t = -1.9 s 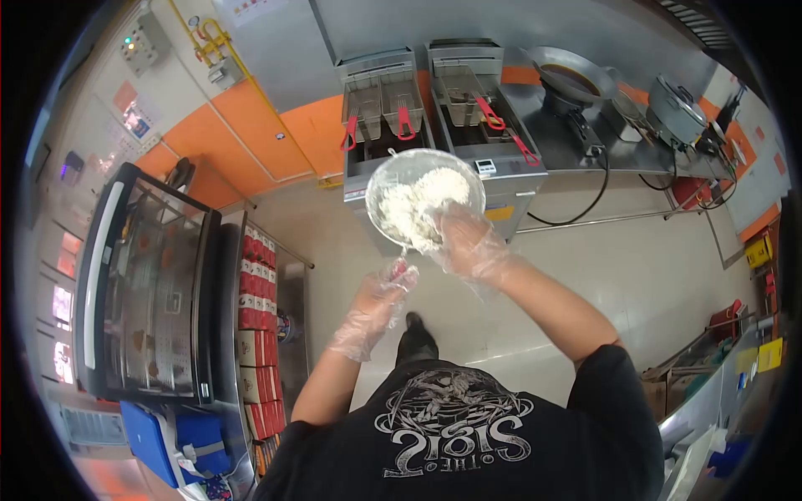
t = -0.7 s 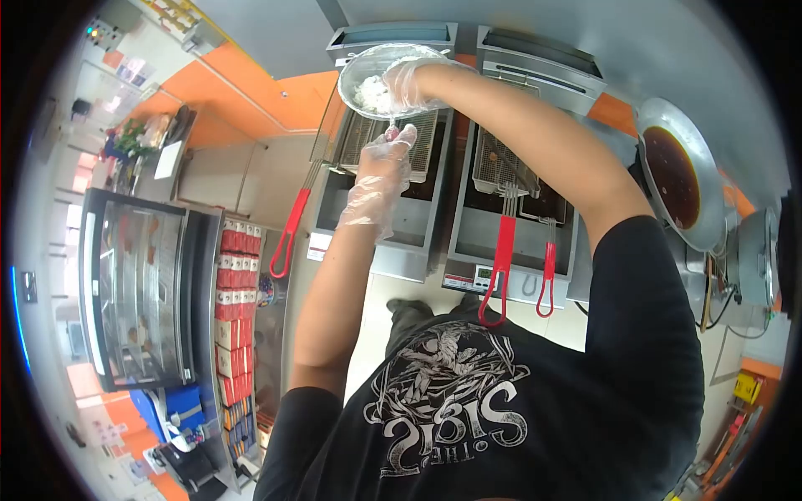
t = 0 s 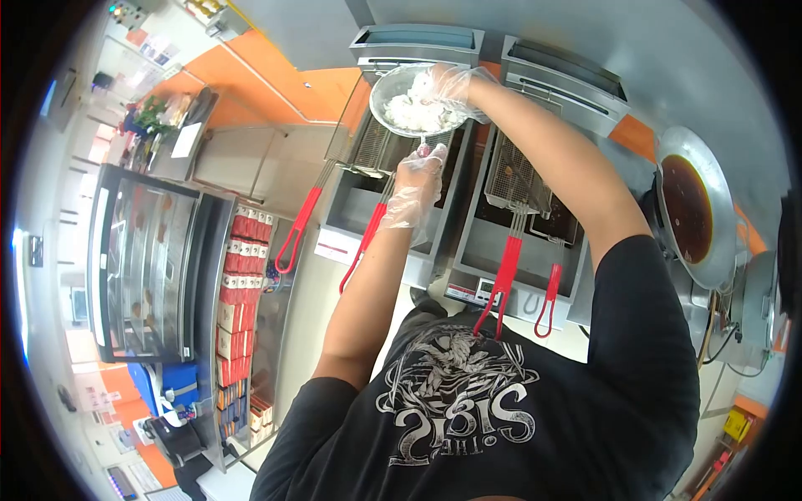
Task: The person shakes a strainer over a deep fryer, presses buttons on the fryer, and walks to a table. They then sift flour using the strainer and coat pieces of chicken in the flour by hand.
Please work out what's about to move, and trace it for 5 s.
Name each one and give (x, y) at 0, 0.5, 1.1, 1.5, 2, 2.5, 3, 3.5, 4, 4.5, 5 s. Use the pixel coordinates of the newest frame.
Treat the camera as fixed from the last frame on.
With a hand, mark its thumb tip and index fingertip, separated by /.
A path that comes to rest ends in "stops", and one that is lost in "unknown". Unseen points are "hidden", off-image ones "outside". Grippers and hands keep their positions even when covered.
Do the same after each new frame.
round metal mesh strainer: (421, 100) (460, 108) (472, 111) (492, 118) (507, 126) (508, 128) (504, 128) (484, 106) (476, 106) (491, 108) (501, 111)
flour-coated chicken piece: (425, 88) (530, 141) (501, 181) stops
flour-coated chicken piece: hidden hidden hidden hidden (486, 127) (482, 126) (504, 102) (534, 139) (524, 144) (512, 153) (512, 153)
left hand: (444, 149)/(438, 161) (474, 160)/(465, 166) (482, 164)/(469, 164) (493, 175)/(487, 172) (504, 186)/(502, 182) (504, 185)/(501, 182) (505, 183)/(501, 181) (490, 156)/(480, 152) (484, 158)/(471, 158) (497, 162)/(486, 154) (506, 164)/(501, 160)
right hand: (417, 102)/(422, 92) (523, 131)/(518, 128) (513, 162)/(512, 158) (496, 123)/(499, 111) (491, 144)/(480, 125) (486, 141)/(475, 126) (501, 110)/(499, 100) (530, 129)/(528, 126) (523, 136)/(529, 136) (511, 118)/(511, 102) (506, 134)/(504, 120)

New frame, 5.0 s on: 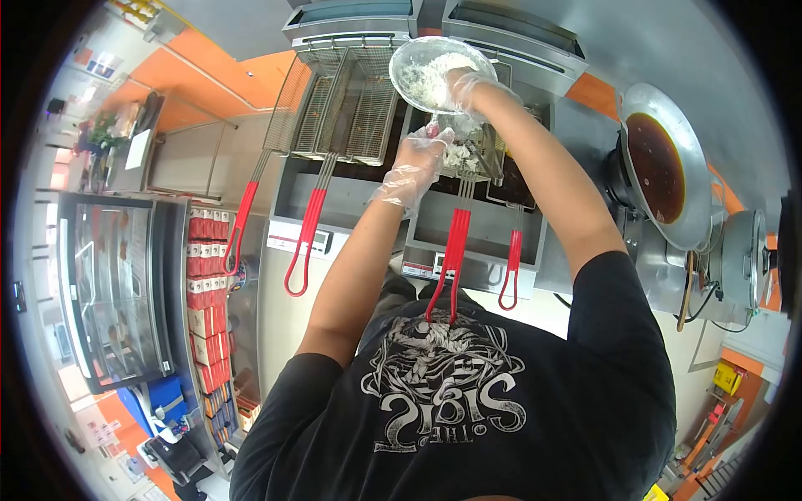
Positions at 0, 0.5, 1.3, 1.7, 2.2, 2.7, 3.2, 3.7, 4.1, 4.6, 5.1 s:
round metal mesh strainer: (442, 75) (435, 77) (393, 72) (392, 77) (348, 78) (248, 121) (222, 160) (234, 176) (240, 186) (232, 206) (237, 205)
wire fryer basket with red handle: (472, 147) (472, 147) (472, 147) (472, 147) (472, 147) (472, 147) (472, 147) (406, 170) (423, 161) (434, 185) (442, 173)
metal tongs: (484, 157) (484, 157) (484, 157) (482, 156) (460, 108) (333, 141) (349, 147) (364, 153) stops
left hand: (453, 134)/(447, 131) (444, 137)/(441, 137) (411, 133)/(400, 137) (411, 139)/(401, 142) (367, 139)/(361, 144) (269, 184)/(268, 188) (241, 220)/(245, 221) (239, 241)/(251, 228) (246, 253)/(255, 238) (239, 270)/(242, 269) (243, 273)/(245, 272)
right hand: (453, 101)/(450, 86) (454, 85)/(458, 73) (464, 97)/(473, 94) (488, 154)/(482, 146) (495, 116)/(515, 119) (373, 127)/(389, 118) (445, 177)/(474, 180) (445, 247)/(457, 246) (441, 256)/(453, 254) (430, 264)/(442, 262) (430, 249)/(439, 249)

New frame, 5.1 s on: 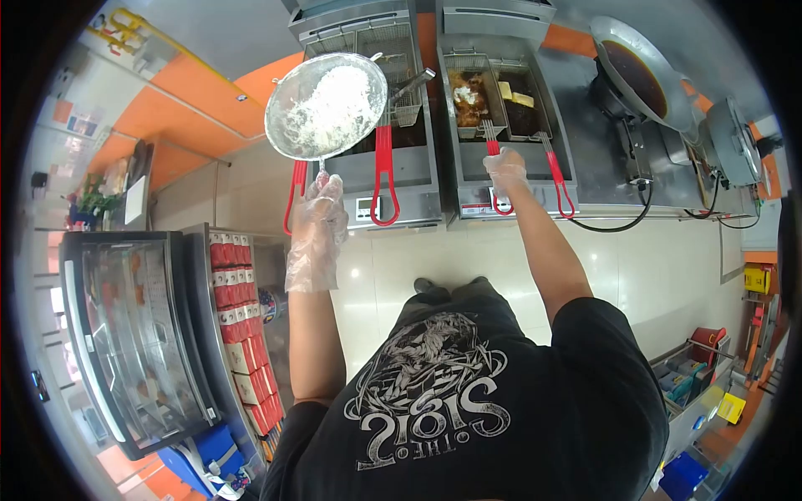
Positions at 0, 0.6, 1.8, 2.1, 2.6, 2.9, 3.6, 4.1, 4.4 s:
round metal mesh strainer: (326, 105) (232, 132) (284, 302) (298, 306) (332, 312) (344, 314) (349, 306) stops
left hand: (335, 182)/(335, 185) (247, 212)/(250, 212) (319, 338)/(324, 339) (334, 340)/(340, 347) (366, 343)/(379, 345) (381, 348)/(392, 345) (388, 341)/(400, 348) stops
right hand: (490, 161)/(495, 164) (482, 159)/(495, 165) (461, 246)/(475, 247) (511, 226)/(517, 234) (520, 202)/(526, 214) (518, 199)/(525, 212) (511, 205)/(519, 212) stops

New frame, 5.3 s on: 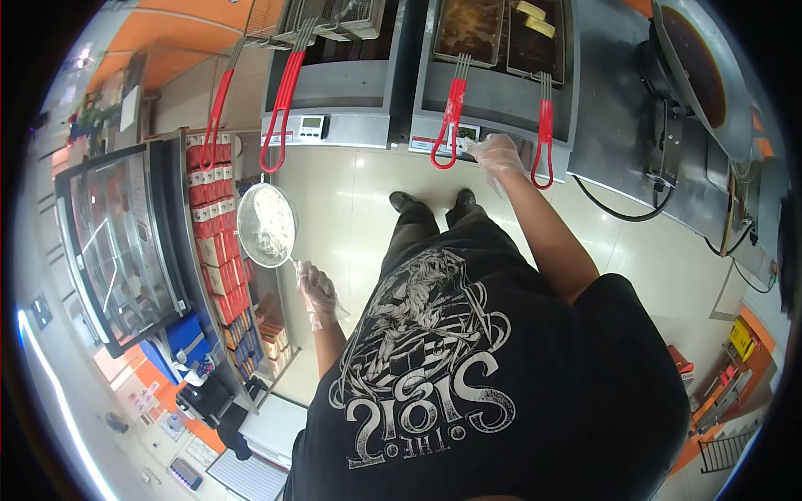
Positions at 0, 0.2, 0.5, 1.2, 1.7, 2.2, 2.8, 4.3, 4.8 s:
round metal mesh strainer: (266, 224) (265, 222) (264, 220) (267, 219) (266, 220) (265, 216) (263, 216) (277, 279) (292, 379)
left hand: (300, 263)/(307, 273) (298, 260)/(306, 270) (298, 260)/(306, 270) (300, 257)/(308, 269) (299, 260)/(306, 270) (298, 256)/(305, 265) (295, 258)/(301, 266) (317, 312)/(324, 319) (330, 390)/(335, 393)

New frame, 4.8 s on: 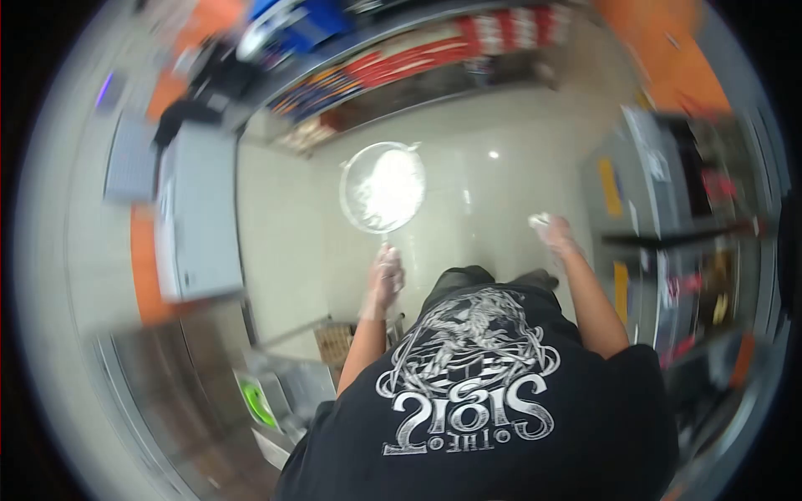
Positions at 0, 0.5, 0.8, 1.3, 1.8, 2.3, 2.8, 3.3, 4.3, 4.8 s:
round metal mesh strainer: (382, 188) (297, 231) (259, 254) (205, 331) (204, 369) (231, 437) (266, 452) (267, 443) (256, 449) (261, 448)
left hand: (392, 250)/(392, 259) (328, 265)/(334, 262) (277, 270)/(287, 270) (216, 325)/(220, 325) (207, 359)/(210, 358) (223, 422)/(224, 420) (250, 433)/(248, 429) (246, 432)/(244, 427) (237, 431)/(241, 430) (244, 431)/(247, 429)
right hand: (531, 221)/(539, 224) (484, 206)/(488, 207) (368, 171)/(368, 169) (220, 220)/(221, 217) (214, 269)/(213, 267) (205, 381)/(203, 378) (256, 453)/(260, 455) (299, 434)/(306, 437) (253, 418)/(260, 415) (267, 416)/(270, 411)

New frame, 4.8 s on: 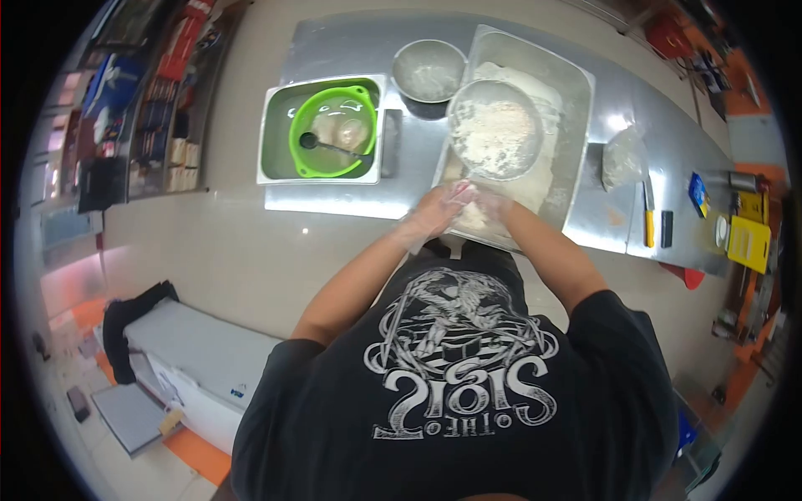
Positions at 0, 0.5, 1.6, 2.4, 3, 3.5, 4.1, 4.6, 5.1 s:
round metal mesh strainer: (495, 129) (501, 132) (487, 112) (486, 112) (486, 116) (490, 130) (485, 121) stops
left hand: (468, 195)/(468, 196) (470, 182)/(462, 190) (455, 180)/(456, 185) (452, 177)/(453, 165) (453, 178)/(454, 172) (455, 180)/(453, 183) (450, 180)/(452, 181) (449, 182)/(449, 169) (450, 180)/(450, 173)
right hand: (469, 192)/(463, 194) (541, 144)/(528, 144) (502, 208)/(503, 201) (453, 187)/(448, 174) (461, 178)/(447, 181) (521, 132)/(509, 131) (479, 204)/(481, 194) (469, 196)/(469, 194) (472, 166)/(477, 153)

